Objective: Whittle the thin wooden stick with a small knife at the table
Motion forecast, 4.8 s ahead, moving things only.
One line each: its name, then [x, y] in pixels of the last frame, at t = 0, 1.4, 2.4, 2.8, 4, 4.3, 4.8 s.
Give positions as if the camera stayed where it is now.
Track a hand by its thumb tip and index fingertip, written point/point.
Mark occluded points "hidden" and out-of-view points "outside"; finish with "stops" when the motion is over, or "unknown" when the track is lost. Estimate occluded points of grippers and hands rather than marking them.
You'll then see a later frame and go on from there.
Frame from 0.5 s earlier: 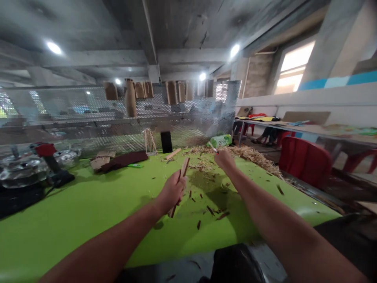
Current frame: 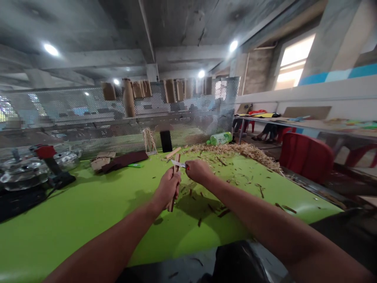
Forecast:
thin wooden stick: [174, 182] [174, 185] [175, 176] [177, 173] [182, 177] [182, 175] [195, 167]
small knife with orange-red handle: [186, 166] [194, 164] [183, 167] [187, 163] [222, 149] [208, 154] [216, 156]
left hand: [181, 173]/[180, 178] [180, 171]/[183, 176] [182, 174]/[180, 176] [183, 173]/[183, 177] [187, 180]/[190, 180] [185, 179]/[187, 181] [177, 154]/[173, 151]
right hand: [188, 167]/[187, 169] [185, 156]/[188, 166] [187, 168]/[186, 170] [190, 163]/[191, 165] [222, 151]/[221, 152] [199, 151]/[200, 157] [204, 152]/[210, 155]

